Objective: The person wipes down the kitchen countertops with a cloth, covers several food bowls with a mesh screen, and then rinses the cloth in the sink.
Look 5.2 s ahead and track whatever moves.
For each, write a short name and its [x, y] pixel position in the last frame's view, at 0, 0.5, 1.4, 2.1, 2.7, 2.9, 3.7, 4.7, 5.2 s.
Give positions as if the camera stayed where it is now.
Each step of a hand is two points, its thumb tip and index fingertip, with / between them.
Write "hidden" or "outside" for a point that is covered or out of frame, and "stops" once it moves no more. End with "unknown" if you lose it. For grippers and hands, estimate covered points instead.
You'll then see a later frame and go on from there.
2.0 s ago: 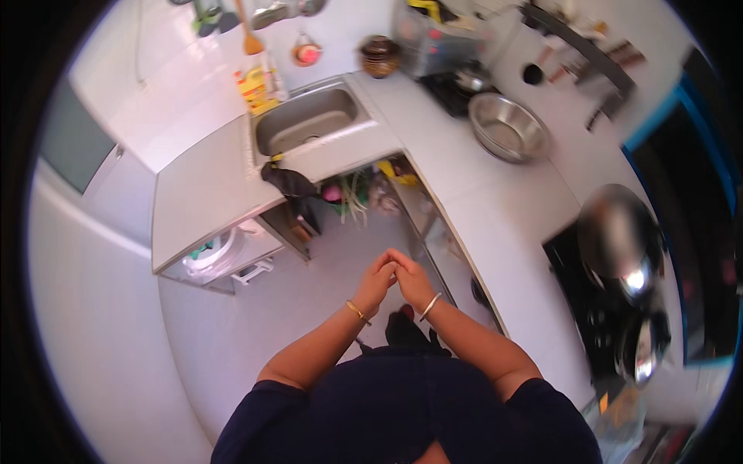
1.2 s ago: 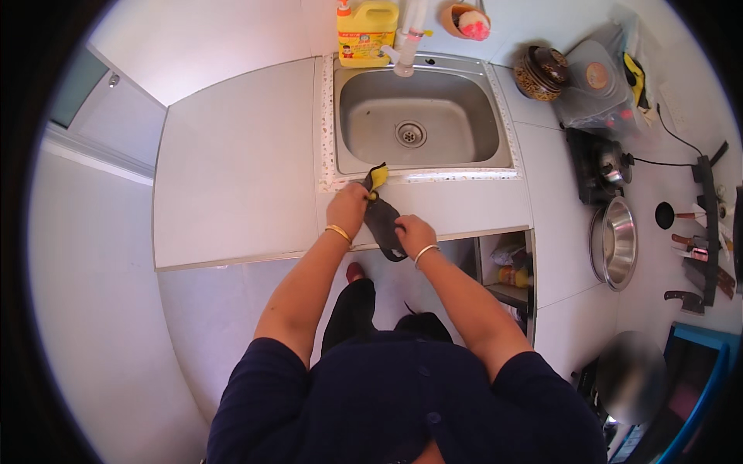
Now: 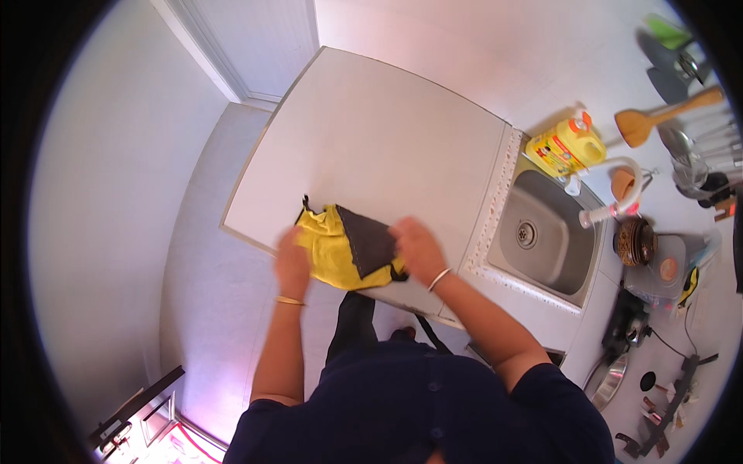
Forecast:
yellow and grey cleaning cloth: [347, 246] [300, 145] [466, 124] [457, 171] [402, 252] [417, 183] [340, 222] [598, 301] [610, 272]
left hand: [301, 247]/[299, 229] [302, 153]/[288, 134] [479, 132]/[481, 119] [458, 179]/[468, 160] [400, 256]/[413, 235] [421, 187]/[432, 169] [328, 221]/[321, 196] [589, 301]/[596, 292] [596, 271]/[602, 261]
right hand: [397, 242]/[397, 226] [310, 163]/[308, 140] [483, 137]/[495, 125] [463, 187]/[478, 173] [406, 260]/[425, 243] [424, 196]/[444, 182] [334, 223]/[342, 200] [589, 305]/[596, 304] [596, 273]/[602, 269]

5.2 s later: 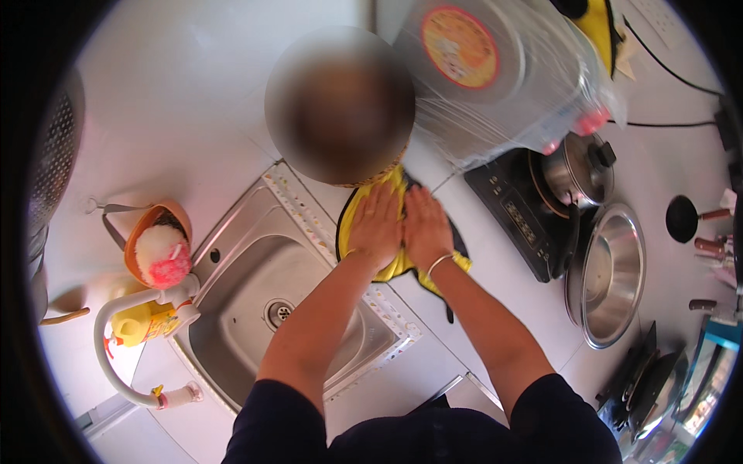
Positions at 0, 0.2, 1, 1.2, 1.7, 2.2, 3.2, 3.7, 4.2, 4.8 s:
yellow and grey cleaning cloth: [395, 227] [319, 212] [453, 314] [543, 358] [565, 421] [593, 375] [599, 347] [561, 418] [579, 440] [588, 438]
left hand: [398, 219]/[392, 190] [318, 202]/[307, 177] [448, 302]/[443, 276] [536, 343]/[545, 322] [563, 423]/[575, 414] [589, 369]/[601, 357] [593, 337]/[605, 320] [549, 416]/[564, 404] [573, 434]/[583, 425] [588, 426]/[592, 417]
right hand: [404, 220]/[410, 194] [323, 207]/[323, 182] [455, 310]/[459, 285] [541, 349]/[551, 331] [564, 424]/[574, 418] [593, 373]/[606, 366] [596, 342]/[607, 334] [551, 418]/[564, 407] [574, 437]/[582, 432] [594, 431]/[598, 428]

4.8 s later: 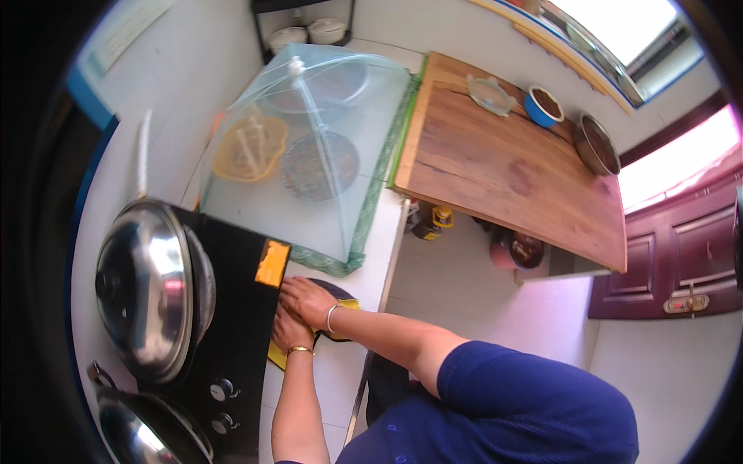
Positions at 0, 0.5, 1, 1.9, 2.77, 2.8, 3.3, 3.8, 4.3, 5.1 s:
yellow and grey cleaning cloth: [308, 318] [423, 192] [526, 154] [604, 227] stops
large steel bowl of meat sauce: [598, 144] [598, 144] [598, 144] [598, 144] [585, 151] stops
blue mesh food cover: [308, 151] [308, 151] [308, 151] [308, 151] [308, 151] [308, 151] [308, 151] [308, 151] [297, 99] [227, 88]
left hand: [296, 307]/[280, 300] [404, 217]/[400, 198] [522, 179]/[520, 158] [559, 142]/[554, 142] [525, 120]/[524, 122] [525, 120]/[524, 122] [521, 129]/[515, 130] [312, 146]/[294, 142] [206, 74]/[202, 80] [282, 118]/[281, 121]
right hand: [292, 306]/[282, 293] [431, 209]/[425, 188] [530, 182]/[527, 168] [593, 175]/[589, 175] [583, 187]/[582, 186] [583, 187]/[582, 186] [572, 185]/[569, 184] [428, 136]/[421, 140] [384, 130]/[377, 132] [369, 79]/[376, 73]

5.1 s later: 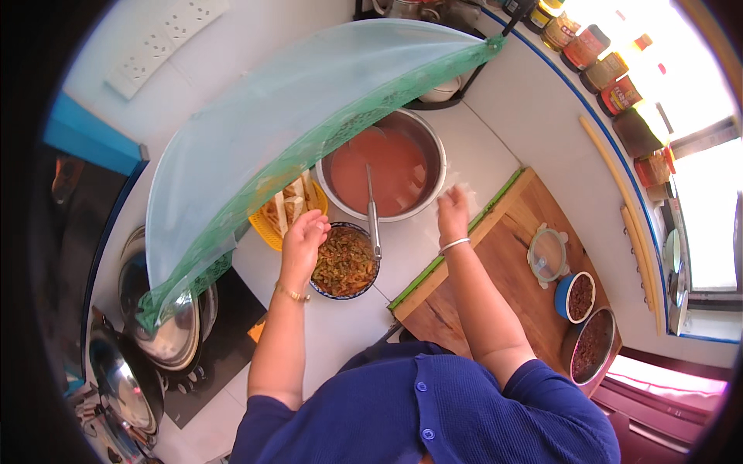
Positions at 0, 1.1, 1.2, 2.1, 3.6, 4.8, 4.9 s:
steel pot of pink soup with ladle: [381, 166] [520, 309] [526, 327] [546, 318] [546, 300] [549, 301] [551, 304]
left hand: [321, 219]/[323, 212] [462, 336]/[459, 335] [472, 353]/[470, 351] [500, 336]/[497, 334] [500, 298]/[497, 300] [501, 297]/[497, 302] [504, 309]/[501, 314]
right hand: [438, 193]/[452, 182] [522, 338]/[522, 336] [527, 355]/[526, 352] [534, 349]/[534, 346] [561, 325]/[557, 322] [563, 337]/[559, 334] [562, 341]/[559, 337]

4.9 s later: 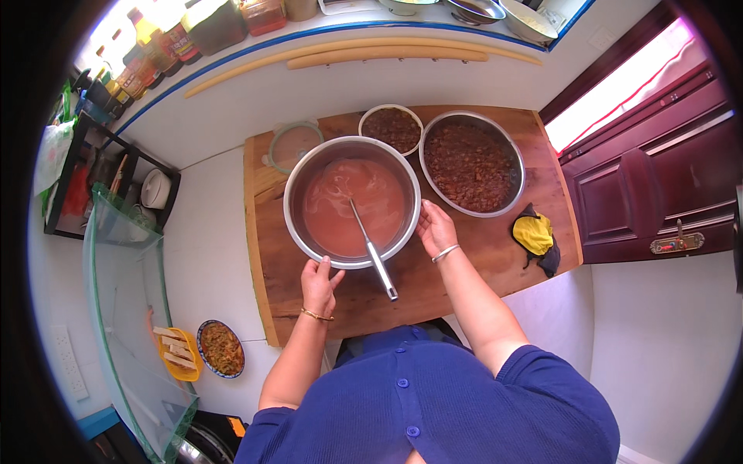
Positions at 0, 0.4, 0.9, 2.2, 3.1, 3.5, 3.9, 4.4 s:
blue patterned bowl of vegetables: [221, 349] [221, 349] [221, 349] [222, 342] [397, 320] [444, 269] [442, 245] [449, 249]
left hand: [325, 256]/[328, 261] [368, 263]/[370, 266] [407, 245]/[416, 244] [244, 360]/[244, 353] [362, 332]/[367, 323] [404, 281]/[410, 275] [406, 260]/[398, 253] [340, 296]/[345, 292]
right hand: [427, 202]/[422, 202] [434, 214]/[425, 214] [454, 210]/[445, 217] [310, 313]/[303, 310] [438, 306]/[428, 304] [478, 275]/[470, 266] [473, 254]/[470, 242] [489, 249]/[487, 245]

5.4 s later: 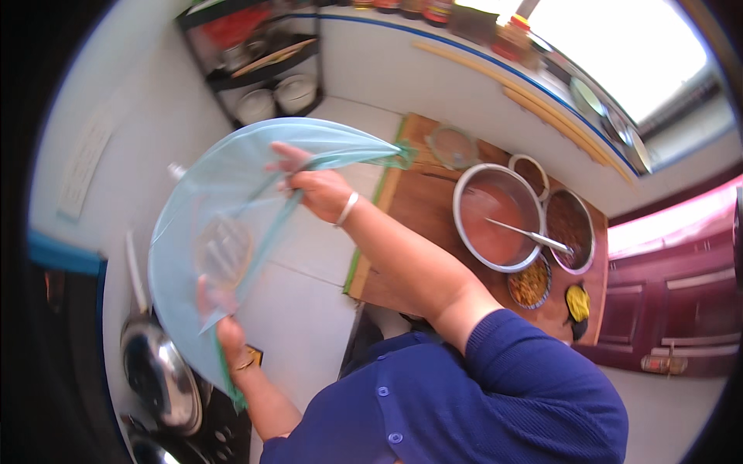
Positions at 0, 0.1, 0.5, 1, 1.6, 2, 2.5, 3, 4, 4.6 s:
blue mesh food cover: [244, 220] [239, 216] [481, 182] [586, 220] [545, 218] [550, 221] [533, 238] [533, 239] [533, 239] [530, 232]
left hand: [220, 299]/[200, 274] [209, 298]/[186, 272] [388, 287]/[388, 300] [550, 287]/[550, 282] [505, 272]/[505, 260] [498, 262]/[498, 255] [469, 291]/[470, 289] [459, 297]/[458, 297] [453, 300]/[449, 307] [479, 197]/[480, 200]
right hand: [293, 185]/[276, 150] [298, 177]/[276, 140] [583, 256]/[582, 260] [604, 294]/[603, 297] [562, 271]/[563, 264] [565, 273]/[560, 269] [539, 302]/[535, 301] [526, 330]/[521, 333] [563, 243]/[576, 225] [571, 232]/[579, 218]

